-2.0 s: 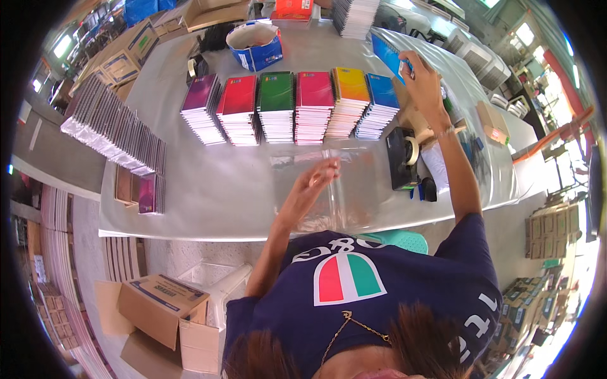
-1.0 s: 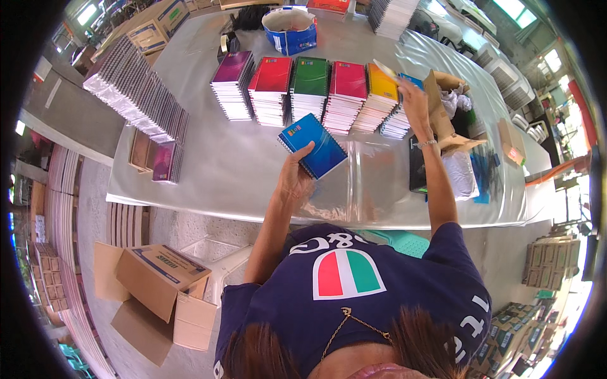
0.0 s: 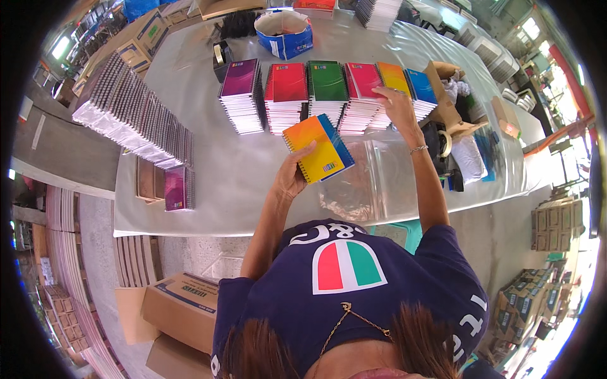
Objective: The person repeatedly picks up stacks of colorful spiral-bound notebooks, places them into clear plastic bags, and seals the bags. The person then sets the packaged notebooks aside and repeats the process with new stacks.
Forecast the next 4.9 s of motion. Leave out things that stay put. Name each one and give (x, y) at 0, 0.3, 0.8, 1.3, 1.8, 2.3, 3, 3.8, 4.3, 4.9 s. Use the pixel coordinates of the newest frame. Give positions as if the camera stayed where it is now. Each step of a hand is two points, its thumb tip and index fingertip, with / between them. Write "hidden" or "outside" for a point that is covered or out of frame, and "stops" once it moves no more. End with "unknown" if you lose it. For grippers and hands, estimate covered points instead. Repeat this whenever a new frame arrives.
blue spiral notebook: (327, 146) (333, 144) (326, 139) (322, 159) hidden hidden (334, 159) hidden hidden hidden
yellow spiral notebook: (314, 149) (319, 144) (316, 152) (303, 163) (296, 175) (307, 199) (312, 187) hidden hidden hidden
pink spiral notebook: (364, 81) (365, 81) (308, 137) (305, 156) (301, 152) (325, 186) hidden hidden hidden hidden
green spiral notebook: (326, 81) (326, 81) (326, 81) (314, 124) (281, 153) (305, 178) (308, 174) hidden hidden hidden
red spiral notebook: (288, 82) (288, 82) (288, 82) (288, 82) (288, 85) (323, 141) (306, 152) (314, 140) (304, 149) hidden
yellow spiral notebook: (393, 78) (393, 78) (393, 78) (393, 78) (393, 78) (393, 78) (393, 78) (298, 143) (286, 149) (290, 153)
green spiral notebook: hidden hidden hidden (324, 77) (324, 77) (324, 77) (324, 77) (324, 77) (324, 77) (308, 129)
left hand: (313, 143)/(321, 140) (313, 134)/(324, 135) (308, 136)/(314, 134) (267, 132)/(302, 132) (277, 149)/(288, 148) (274, 148)/(312, 157) (301, 151)/(310, 150) (294, 141)/(305, 137) (284, 152)/(289, 146) (261, 142)/(295, 140)
right hand: (377, 101)/(373, 88) (379, 98)/(375, 87) (336, 103)/(330, 89) (332, 108)/(323, 103) (304, 98)/(292, 87) (343, 123)/(340, 114) (371, 119)/(364, 100) (331, 160)/(317, 155) (346, 86)/(333, 75) (321, 104)/(314, 102)

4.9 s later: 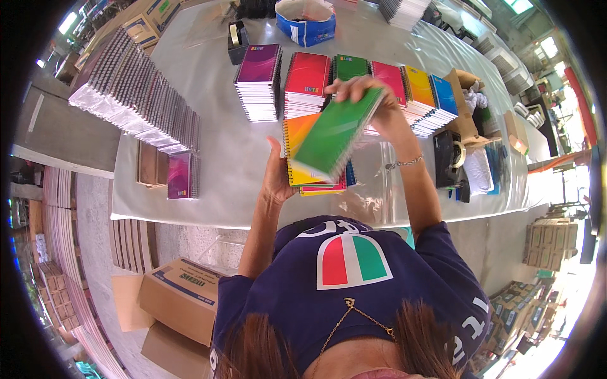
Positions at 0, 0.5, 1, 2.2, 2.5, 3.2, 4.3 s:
green spiral notebook: (337, 133) (320, 163) (306, 176) (338, 213) (376, 206) hidden hidden
pink spiral notebook: (388, 81) (387, 82) (283, 150) hidden hidden hidden hidden
purple spiral notebook: (259, 63) (259, 63) (259, 63) (332, 176) (380, 189) hidden hidden
left hand: (278, 137)/(313, 137) (305, 137)/(320, 140) (284, 152)/(290, 146) (327, 179)/(337, 177) (352, 177)/(361, 183) (389, 198)/(372, 157) (378, 204)/(363, 174)
right hand: (352, 107)/(346, 104) (396, 105)/(393, 94) (287, 110)/(280, 101) (364, 204)/(358, 178) (381, 216)/(390, 187) (383, 195)/(393, 160) (380, 205)/(386, 172)

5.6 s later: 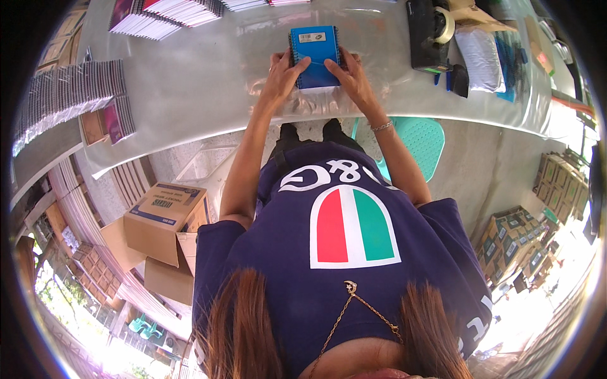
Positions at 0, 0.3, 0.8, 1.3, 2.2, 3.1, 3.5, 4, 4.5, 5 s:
left hand: (309, 59)/(298, 52) (309, 58)/(298, 51) (272, 74)/(243, 66) (269, 77)/(257, 63) (269, 77)/(255, 66) (266, 77)/(267, 78) (277, 55)/(276, 40) (278, 50)/(282, 35) (277, 53)/(278, 56) (289, 45)/(281, 49)
right hand: (326, 63)/(336, 50) (327, 62)/(337, 49) (357, 77)/(374, 61) (359, 77)/(366, 60) (378, 70)/(382, 73) (381, 61)/(382, 62) (371, 49)/(374, 40) (352, 51)/(352, 26) (354, 48)/(354, 50) (345, 46)/(345, 52)

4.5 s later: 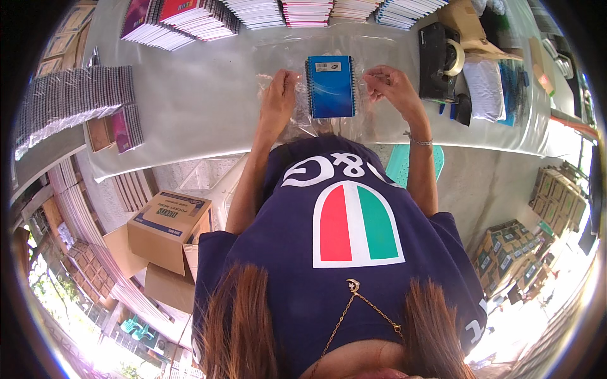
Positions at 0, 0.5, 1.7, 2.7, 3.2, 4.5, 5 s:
left hand: (293, 77)/(293, 79) (307, 71)/(298, 74) (328, 77)/(322, 79) (325, 105)/(325, 72) (332, 109)/(333, 69) (331, 106)/(337, 69) (336, 107)/(334, 58)
right hand: (368, 77)/(366, 77) (359, 74)/(358, 80) (338, 81)/(341, 79) (341, 76)/(344, 75) (341, 76)/(343, 78) (349, 84)/(346, 78) (335, 98)/(333, 69)

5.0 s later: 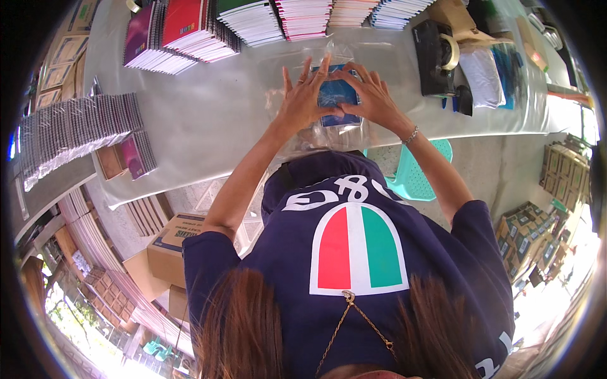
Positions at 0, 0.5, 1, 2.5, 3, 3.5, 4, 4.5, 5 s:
blue spiral notebook: (338, 95) (338, 95) (338, 95) (338, 95) (337, 92) (344, 99) (332, 97) (332, 106) (333, 111)
left hand: (344, 115)/(336, 68) (327, 103)/(324, 84) (328, 106)/(323, 82) (328, 102)/(323, 78) (326, 104)/(310, 83) (338, 92)/(314, 73) (333, 106)/(306, 70) (332, 110)/(305, 73) (324, 112)/(319, 100)
right hand: (342, 107)/(336, 79) (335, 106)/(329, 75) (453, 83)/(447, 87) (327, 91)/(336, 86) (332, 87)/(352, 73) (353, 90)/(347, 71) (335, 103)/(341, 65) (344, 103)/(344, 62) (360, 90)/(357, 86)

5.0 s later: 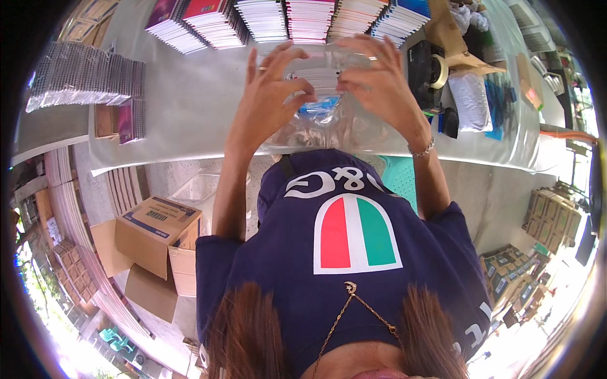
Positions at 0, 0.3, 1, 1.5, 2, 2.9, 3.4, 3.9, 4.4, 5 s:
left hand: (310, 99)/(307, 87) (311, 116)/(276, 78) (309, 99)/(308, 91) (314, 79)/(311, 62) (312, 80)/(316, 76) (313, 104)/(318, 99) (313, 100)/(316, 101) (315, 101)/(318, 101) (315, 104)/(318, 104) (314, 112)/(336, 85)
right hand: (346, 85)/(344, 80) (358, 99)/(366, 75) (327, 98)/(326, 84) (327, 80)/(324, 66) (325, 86)/(322, 75) (399, 91)/(408, 81) (442, 103)/(440, 104) (435, 131)/(435, 134) (337, 102)/(335, 111) (331, 98)/(332, 111)

